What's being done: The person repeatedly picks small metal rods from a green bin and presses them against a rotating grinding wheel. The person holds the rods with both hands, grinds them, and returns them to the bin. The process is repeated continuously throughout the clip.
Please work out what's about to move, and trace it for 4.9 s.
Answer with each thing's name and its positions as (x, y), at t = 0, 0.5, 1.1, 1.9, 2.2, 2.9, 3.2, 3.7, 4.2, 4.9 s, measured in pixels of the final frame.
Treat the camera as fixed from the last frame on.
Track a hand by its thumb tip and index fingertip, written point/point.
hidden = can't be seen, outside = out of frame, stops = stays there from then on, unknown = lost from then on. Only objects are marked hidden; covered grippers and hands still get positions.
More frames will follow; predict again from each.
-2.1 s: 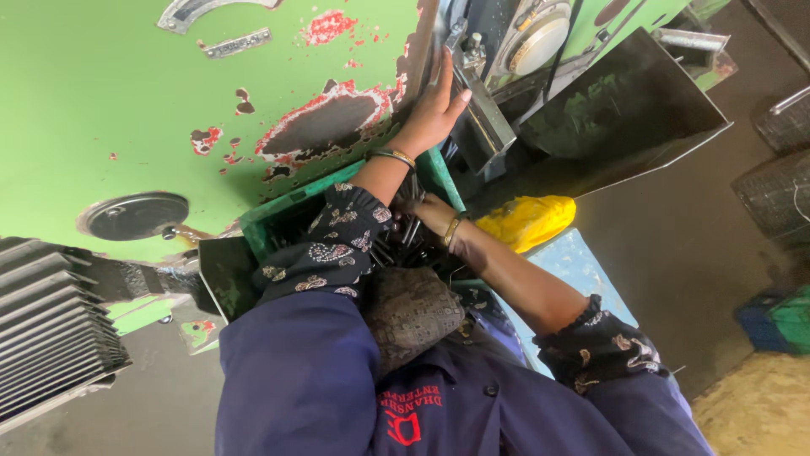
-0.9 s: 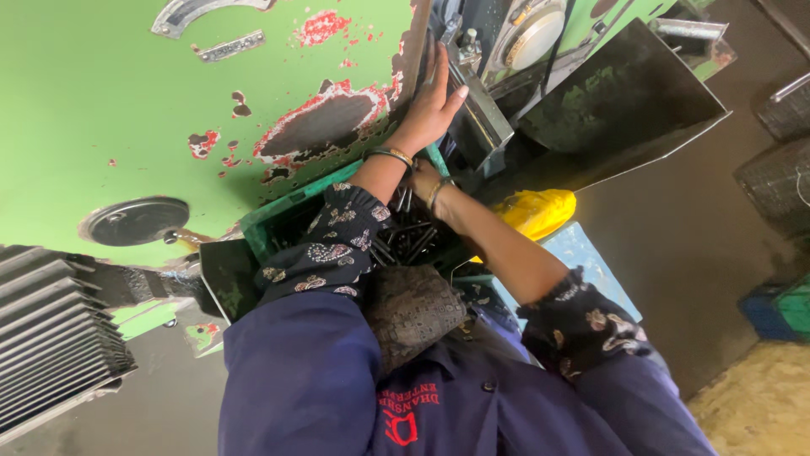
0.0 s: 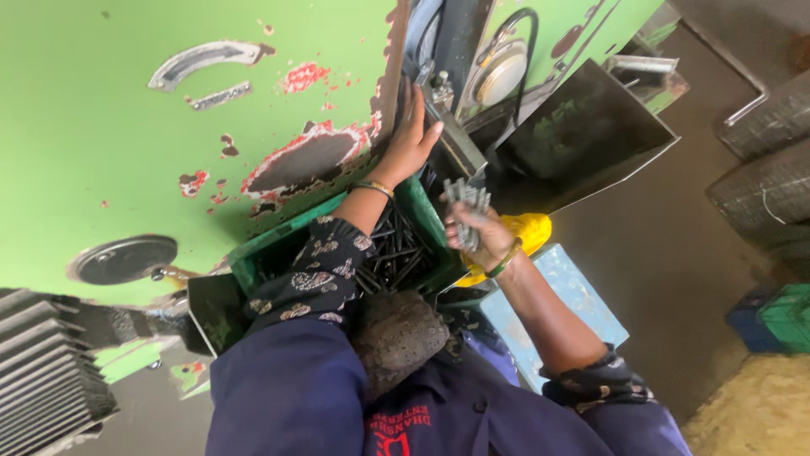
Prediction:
bunch of small metal rods: (466, 209) (486, 188) (490, 195) stops
left hand: (442, 123)/(416, 79) (461, 164)/(414, 82) (455, 161)/(412, 86) (451, 149)/(410, 81) (448, 142)/(412, 80) (451, 155)/(410, 86) (443, 137)/(412, 86) (447, 143)/(410, 85) (438, 127)/(412, 82) (445, 144)/(411, 86)
right hand: (460, 208)/(451, 203) (486, 163)/(479, 173) (486, 181)/(482, 172) (485, 183)/(480, 185) (488, 177)/(480, 179) (486, 179)/(479, 171) (488, 179)/(483, 179) (482, 184)/(480, 186) (487, 181)/(480, 179) (499, 176)/(489, 172)

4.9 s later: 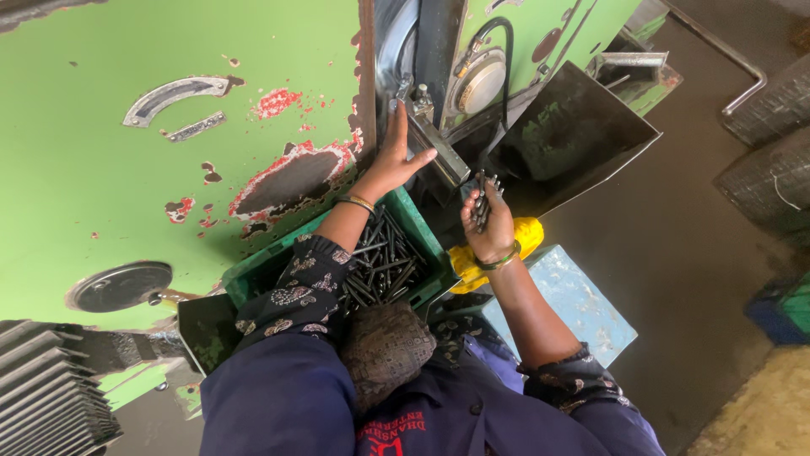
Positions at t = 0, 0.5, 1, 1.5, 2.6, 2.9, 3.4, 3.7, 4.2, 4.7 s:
left hand: (436, 153)/(399, 99) (426, 138)/(400, 97) (445, 173)/(395, 98) (433, 135)/(398, 94) (432, 139)/(398, 96) (443, 165)/(398, 97) (442, 158)/(396, 99) (443, 172)/(397, 98) (427, 142)/(400, 99) (446, 172)/(396, 99)
right hand: (491, 181)/(481, 178) (488, 182)/(480, 176) (478, 185)/(469, 186) (483, 184)/(480, 169) (477, 188)/(475, 191) (480, 184)/(471, 188) (481, 183)/(474, 170) (489, 179)/(474, 171) (486, 182)/(474, 167) (476, 184)/(462, 164)

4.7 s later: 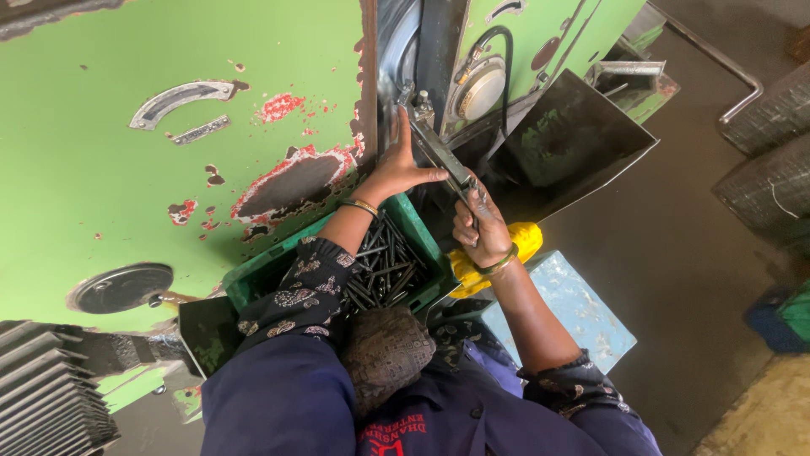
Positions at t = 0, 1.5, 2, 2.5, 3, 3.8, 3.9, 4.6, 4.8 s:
left hand: (446, 178)/(397, 105) (427, 144)/(400, 103) (446, 181)/(396, 104) (436, 161)/(399, 106) (445, 173)/(400, 107) (428, 136)/(399, 102) (444, 170)/(397, 105) (438, 155)/(398, 102) (445, 177)/(397, 105)
right hand: (476, 190)/(462, 169) (490, 184)/(481, 177) (483, 189)/(464, 172) (478, 191)/(461, 178) (481, 196)/(479, 166) (487, 188)/(480, 170) (485, 188)/(479, 170) (476, 196)/(475, 198) (481, 192)/(474, 196)

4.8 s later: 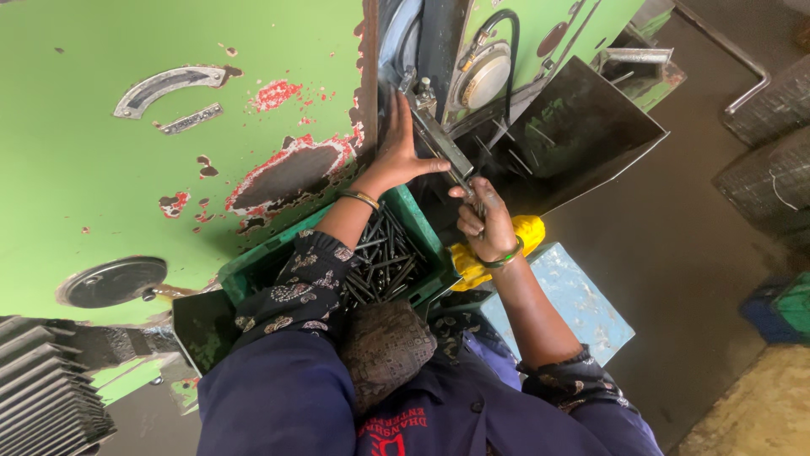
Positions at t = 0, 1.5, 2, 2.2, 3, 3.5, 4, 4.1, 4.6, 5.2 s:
left hand: (446, 167)/(397, 92) (430, 135)/(398, 90) (435, 143)/(400, 94) (423, 128)/(396, 93) (437, 144)/(403, 94) (434, 135)/(407, 94) (446, 141)/(415, 102) (448, 142)/(415, 102) (452, 144)/(421, 100) (463, 139)/(430, 98)
right hand: (483, 183)/(476, 187) (479, 187)/(469, 159) (488, 180)/(474, 162) (486, 181)/(471, 165) (490, 182)/(476, 173) (496, 188)/(488, 174) (400, 271)/(384, 244) (389, 288)/(363, 261) (353, 326)/(335, 321) (405, 293)/(377, 277)

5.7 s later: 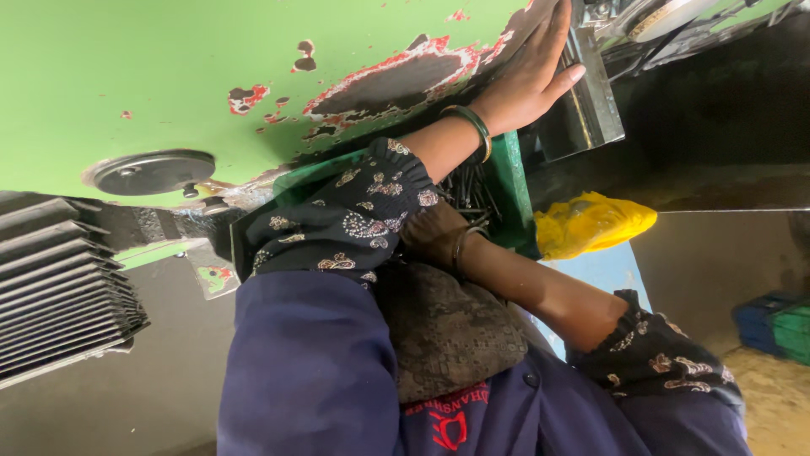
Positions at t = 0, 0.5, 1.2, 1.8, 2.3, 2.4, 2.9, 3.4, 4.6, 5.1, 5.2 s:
bunch of small metal rods: hidden hidden hidden hidden hidden hidden (462, 180) (441, 184) (443, 166) (451, 193) (456, 191)
left hand: (581, 71)/outside (583, 69)/outside (581, 67)/outside (577, 68)/outside (571, 68)/outside (570, 68)/outside (572, 69)/outside (571, 69)/outside (567, 62)/outside (560, 58)/outside (560, 57)/outside
right hand: (410, 242)/(407, 225) (447, 207)/(447, 186) (402, 237)/(404, 176) (398, 193)/(396, 155) (395, 187)/(393, 159) (405, 186)/(415, 164) (452, 195)/(447, 198) (430, 154)/(427, 137) (429, 171)/(421, 144) (460, 218)/(455, 191) (452, 212)/(448, 186)

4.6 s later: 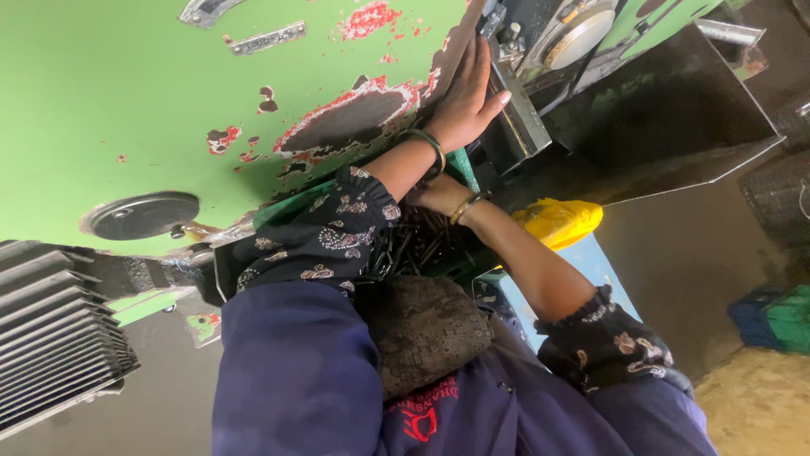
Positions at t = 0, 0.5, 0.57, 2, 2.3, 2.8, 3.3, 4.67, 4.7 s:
bunch of small metal rods: (415, 196) (427, 221) (430, 218) (527, 169) (528, 174) stops
left hand: (507, 94)/(481, 40) (502, 92)/(477, 34) (501, 91)/(476, 33) (499, 94)/(468, 31) (500, 108)/(467, 27) (482, 77)/(466, 29) (493, 103)/(466, 30) (496, 119)/(460, 36) (497, 131)/(460, 40)
right hand: (402, 202)/(392, 179) (438, 243)/(430, 219) (429, 238)/(422, 215) (532, 152)/(525, 165) (529, 157)/(521, 159) (536, 153)/(523, 152) (532, 155)/(529, 144) (526, 161)/(524, 157) (527, 160)/(525, 156)

